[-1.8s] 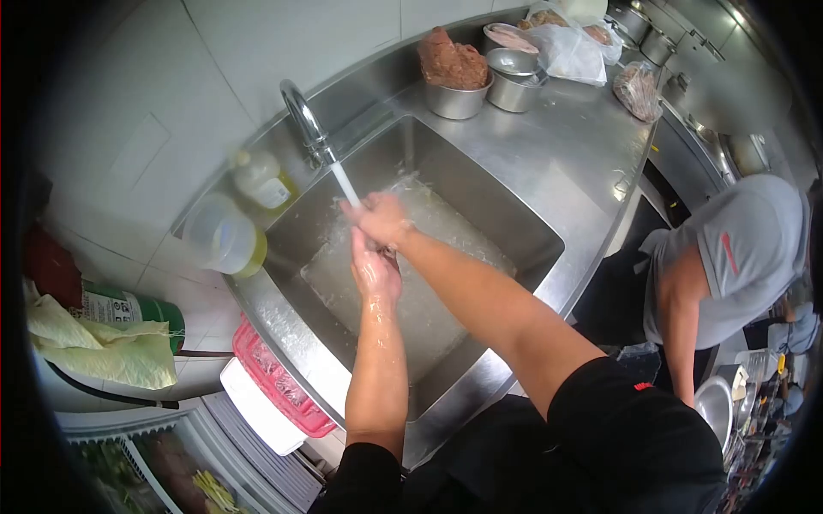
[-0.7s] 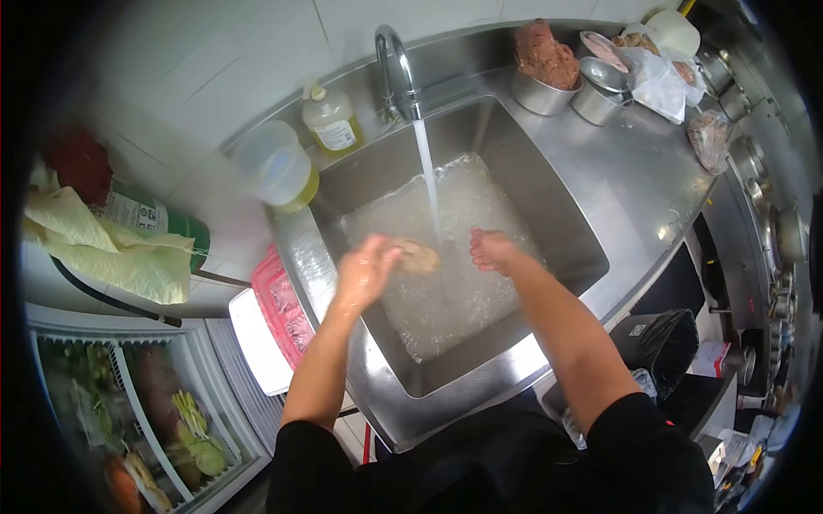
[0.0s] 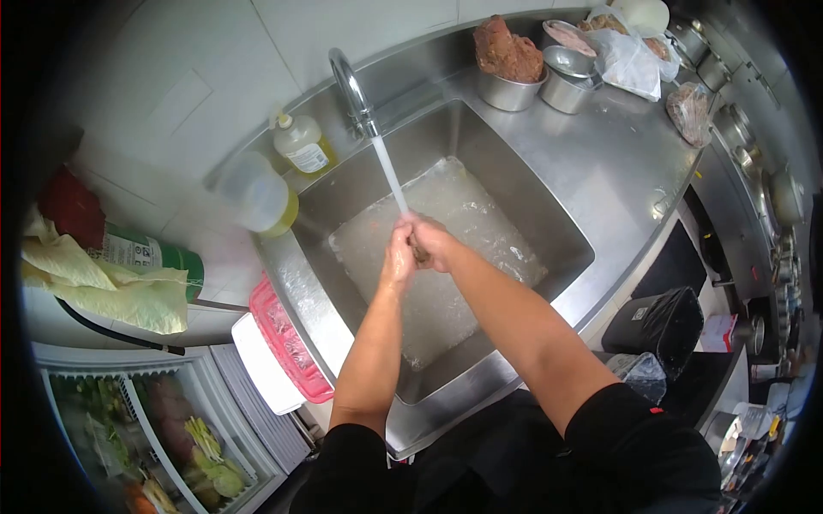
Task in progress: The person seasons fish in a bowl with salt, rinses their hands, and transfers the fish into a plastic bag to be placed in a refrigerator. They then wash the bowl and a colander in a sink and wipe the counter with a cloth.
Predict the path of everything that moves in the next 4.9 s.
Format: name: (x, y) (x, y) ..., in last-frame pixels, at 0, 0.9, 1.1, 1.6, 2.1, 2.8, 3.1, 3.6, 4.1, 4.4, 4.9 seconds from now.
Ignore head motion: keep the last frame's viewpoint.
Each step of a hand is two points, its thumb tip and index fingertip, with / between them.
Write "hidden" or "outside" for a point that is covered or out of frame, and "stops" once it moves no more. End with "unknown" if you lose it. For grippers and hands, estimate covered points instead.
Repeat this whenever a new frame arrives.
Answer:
beige cleaning cloth: (418, 248) (407, 243) (412, 241) (405, 224) (433, 222) (400, 225) (409, 225) (422, 217) (513, 240) (569, 255) (628, 263)
left hand: (405, 226)/(410, 221) (349, 205)/(336, 186) (401, 228)/(401, 219) (394, 216)/(409, 209) (352, 160)/(354, 159) (364, 210)/(388, 202) (378, 204)/(414, 197) (446, 251)/(440, 242) (338, 173)/(347, 167) (366, 112)/(354, 112) (453, 263)/(446, 262)
right hand: (408, 216)/(403, 227) (404, 214)/(399, 222) (403, 209)/(397, 220) (385, 137)/(359, 141) (428, 202)/(422, 204) (379, 202)/(387, 200) (389, 206)/(395, 202) (408, 217)/(412, 221) (494, 238)/(494, 250) (568, 234)/(575, 234) (614, 272)/(631, 259)

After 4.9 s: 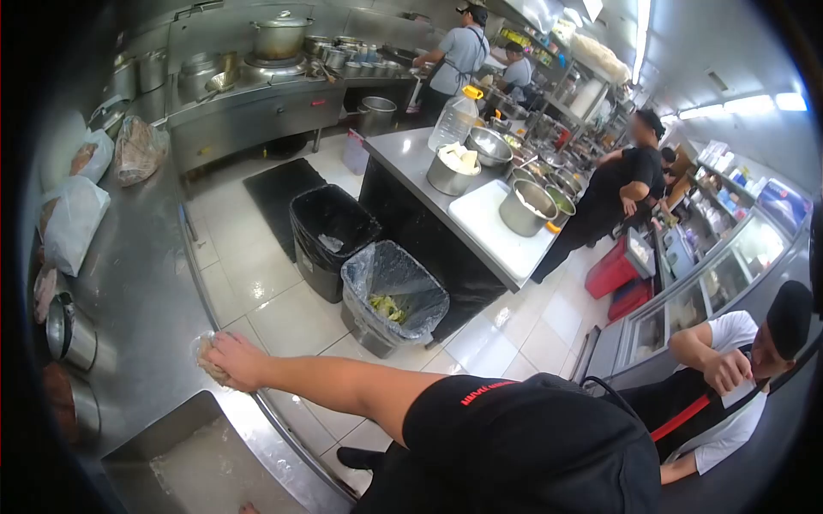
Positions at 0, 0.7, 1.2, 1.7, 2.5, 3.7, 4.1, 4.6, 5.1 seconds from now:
beige cleaning cloth: (210, 357) (192, 334) stops
left hand: (244, 494)/(244, 496) (249, 462)/(242, 464) (250, 474)/(243, 476) (252, 492)/(243, 493) (256, 499)/(249, 499) (239, 499)/(232, 499) (245, 501)/(241, 505) (263, 498)/(262, 500) (260, 495)/(260, 498)
right hand: (218, 377)/(205, 353) (204, 359)/(191, 328) (202, 354)/(189, 323) (202, 353)/(188, 323) (201, 352)/(189, 322) (196, 346)/(186, 321) stops

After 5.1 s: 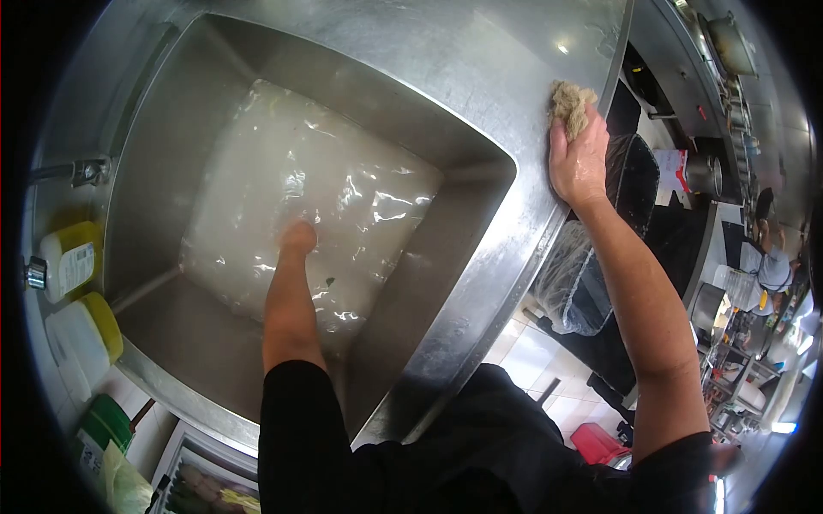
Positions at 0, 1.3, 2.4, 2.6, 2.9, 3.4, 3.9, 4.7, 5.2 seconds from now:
left hand: (311, 231)/(305, 230) (306, 224)/(300, 223) (319, 256)/(310, 247) (312, 229)/(303, 227) (307, 225)/(298, 214) (295, 211)/(285, 207) (307, 201)/(305, 207) (304, 211)/(293, 214) (279, 218)/(266, 215)

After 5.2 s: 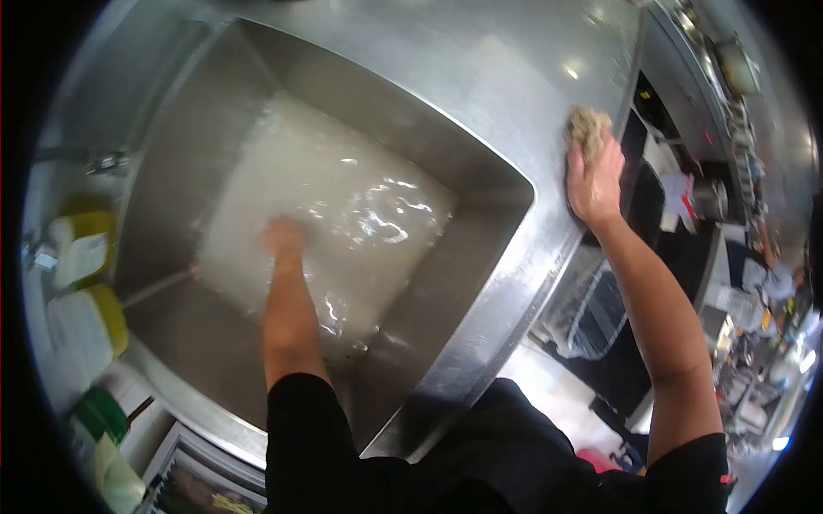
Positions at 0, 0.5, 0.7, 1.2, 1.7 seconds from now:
left hand: (294, 229)/(281, 225) (133, 169)/(107, 154) (117, 203)/(119, 198) (134, 205)/(137, 196) (157, 194)/(148, 181)

